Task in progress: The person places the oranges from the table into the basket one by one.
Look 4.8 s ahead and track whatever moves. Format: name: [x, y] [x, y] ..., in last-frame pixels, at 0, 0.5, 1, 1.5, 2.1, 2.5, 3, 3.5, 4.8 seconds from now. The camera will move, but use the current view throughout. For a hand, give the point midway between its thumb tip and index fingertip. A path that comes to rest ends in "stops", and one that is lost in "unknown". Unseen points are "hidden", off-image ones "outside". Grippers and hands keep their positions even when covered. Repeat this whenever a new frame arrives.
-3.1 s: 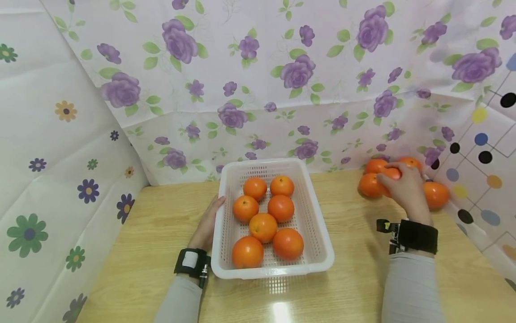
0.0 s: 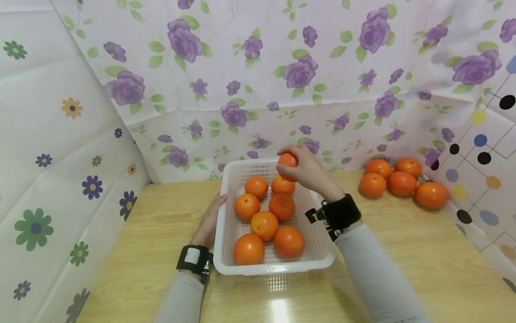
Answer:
orange: [289, 167] [275, 169] [272, 174] [271, 178] [269, 189] [269, 196] [269, 197] [270, 198] [271, 201]
right hand: [275, 161] [261, 165] [258, 171] [255, 176] [251, 188] [254, 192] unknown

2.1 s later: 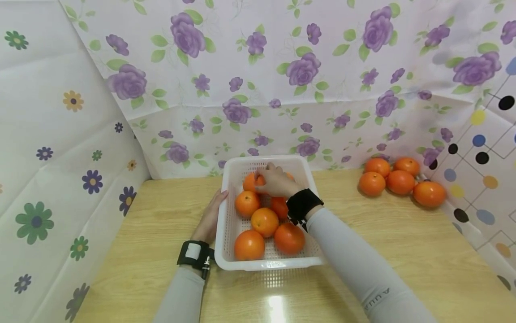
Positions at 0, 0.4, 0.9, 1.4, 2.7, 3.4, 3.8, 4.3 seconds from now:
orange: [269, 187] [270, 193] [270, 194] [270, 196] stops

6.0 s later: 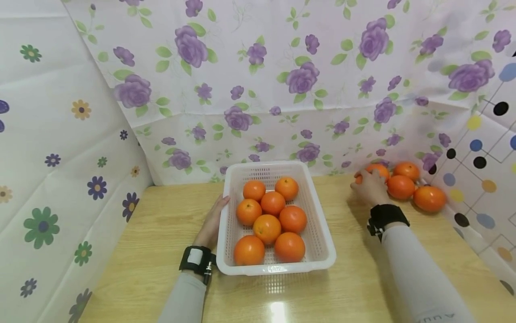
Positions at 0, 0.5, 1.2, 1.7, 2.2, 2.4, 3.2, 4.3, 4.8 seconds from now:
orange: [367, 184] [350, 171] [320, 158] [296, 162] [283, 171] [282, 172] [275, 177] [266, 179] [267, 177]
right hand: [348, 180] [335, 165] [306, 154] [282, 161] [269, 170] [268, 172] [261, 178] [254, 177] [260, 175]

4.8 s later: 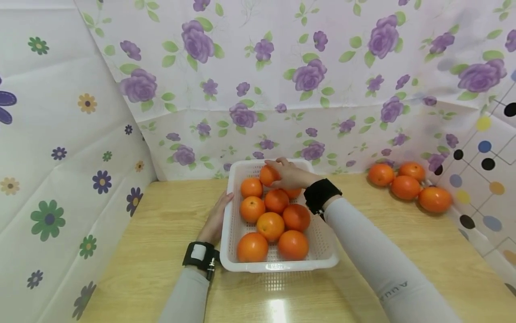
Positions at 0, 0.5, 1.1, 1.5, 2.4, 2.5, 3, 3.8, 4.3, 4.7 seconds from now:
right hand: [265, 172] [276, 159] [307, 149] [329, 150] [386, 160] [392, 164] [412, 180] [416, 193] [416, 197] [416, 199]

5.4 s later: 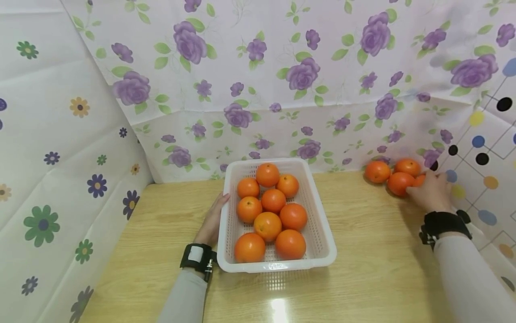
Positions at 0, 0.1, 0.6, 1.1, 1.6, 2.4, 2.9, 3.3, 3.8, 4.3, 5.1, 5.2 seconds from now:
large orange: [428, 188] [428, 186] [426, 182] [423, 178] [414, 170] [396, 162] [377, 161] [365, 161] [348, 163] [334, 163] [313, 164] [312, 164]
right hand: [410, 181] [409, 180] [410, 175] [406, 171] [397, 164] [378, 157] [362, 157] [351, 159] [335, 161] [321, 162] [300, 165] [298, 165]

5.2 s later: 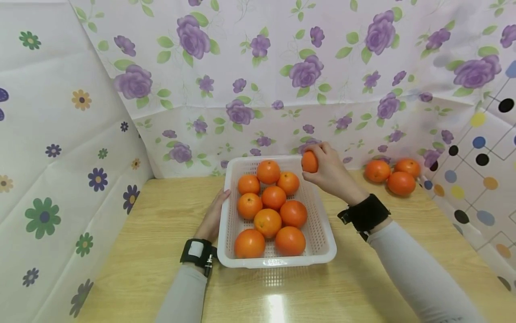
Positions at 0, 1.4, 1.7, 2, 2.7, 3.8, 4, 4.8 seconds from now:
large orange: [314, 162] [292, 180] [290, 183] [291, 186] [291, 187] [295, 187] stops
right hand: [300, 163] [279, 179] [278, 182] [278, 187] [279, 187] [290, 170] [294, 168] [324, 151]

